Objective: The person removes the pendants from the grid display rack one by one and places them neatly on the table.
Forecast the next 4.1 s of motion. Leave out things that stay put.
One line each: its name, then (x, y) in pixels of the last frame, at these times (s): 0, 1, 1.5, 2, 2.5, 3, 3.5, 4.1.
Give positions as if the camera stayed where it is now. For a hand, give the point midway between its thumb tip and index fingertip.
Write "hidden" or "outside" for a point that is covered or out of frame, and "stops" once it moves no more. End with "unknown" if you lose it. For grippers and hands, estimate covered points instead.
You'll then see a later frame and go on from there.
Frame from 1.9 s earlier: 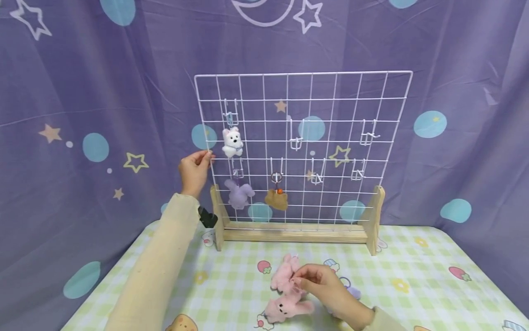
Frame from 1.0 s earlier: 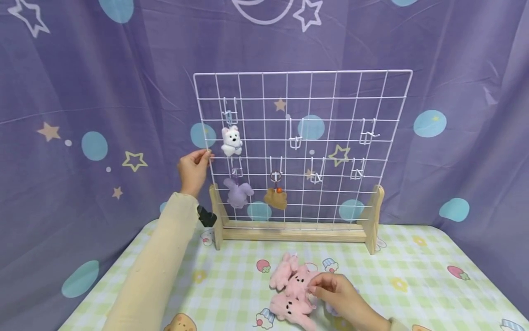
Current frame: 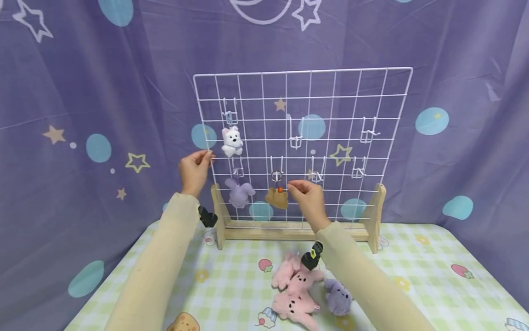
brown plush capybara keychain: (277, 198) (276, 197) (277, 198) (276, 200) (285, 215) (281, 250) (256, 270) (237, 288)
right hand: (281, 185) (274, 177) (275, 178) (275, 179) (283, 193) (277, 225) (251, 246) (234, 261)

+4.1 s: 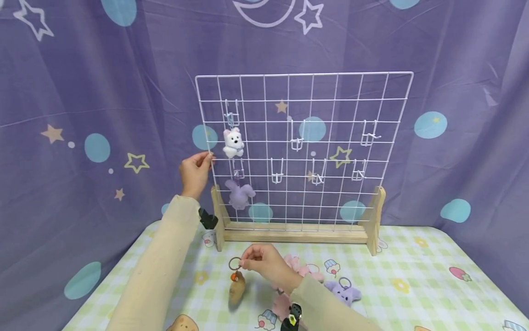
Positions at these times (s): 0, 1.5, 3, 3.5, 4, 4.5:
brown plush capybara keychain: (237, 290) (252, 274) stops
purple plush bunny keychain: (240, 195) (240, 195) (236, 194) (235, 195) (233, 197) (237, 212)
right hand: (234, 263) (260, 238) (235, 175) (233, 177) (232, 177) (237, 189)

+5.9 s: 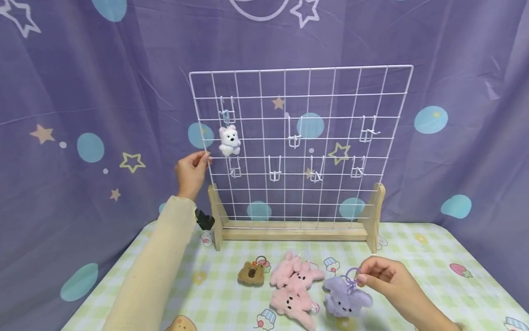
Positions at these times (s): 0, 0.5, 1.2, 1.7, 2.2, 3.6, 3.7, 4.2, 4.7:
purple plush bunny keychain: (347, 298) (384, 314) (389, 310) (390, 309) (382, 311) stops
right hand: (354, 276) (387, 293) (396, 282) (394, 281) (389, 275) (247, 153) (243, 144) (223, 121) (220, 121)

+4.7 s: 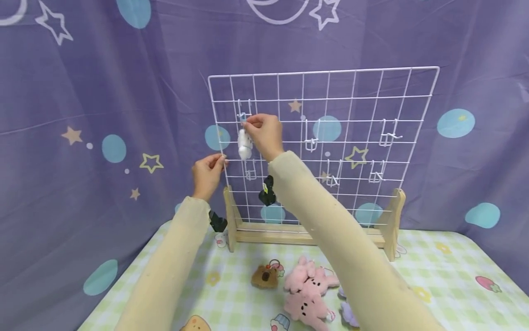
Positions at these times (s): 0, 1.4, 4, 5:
white plush dog keychain: (245, 144) (243, 156) outside (338, 328)
right hand: (237, 123) (233, 133) outside (339, 322)

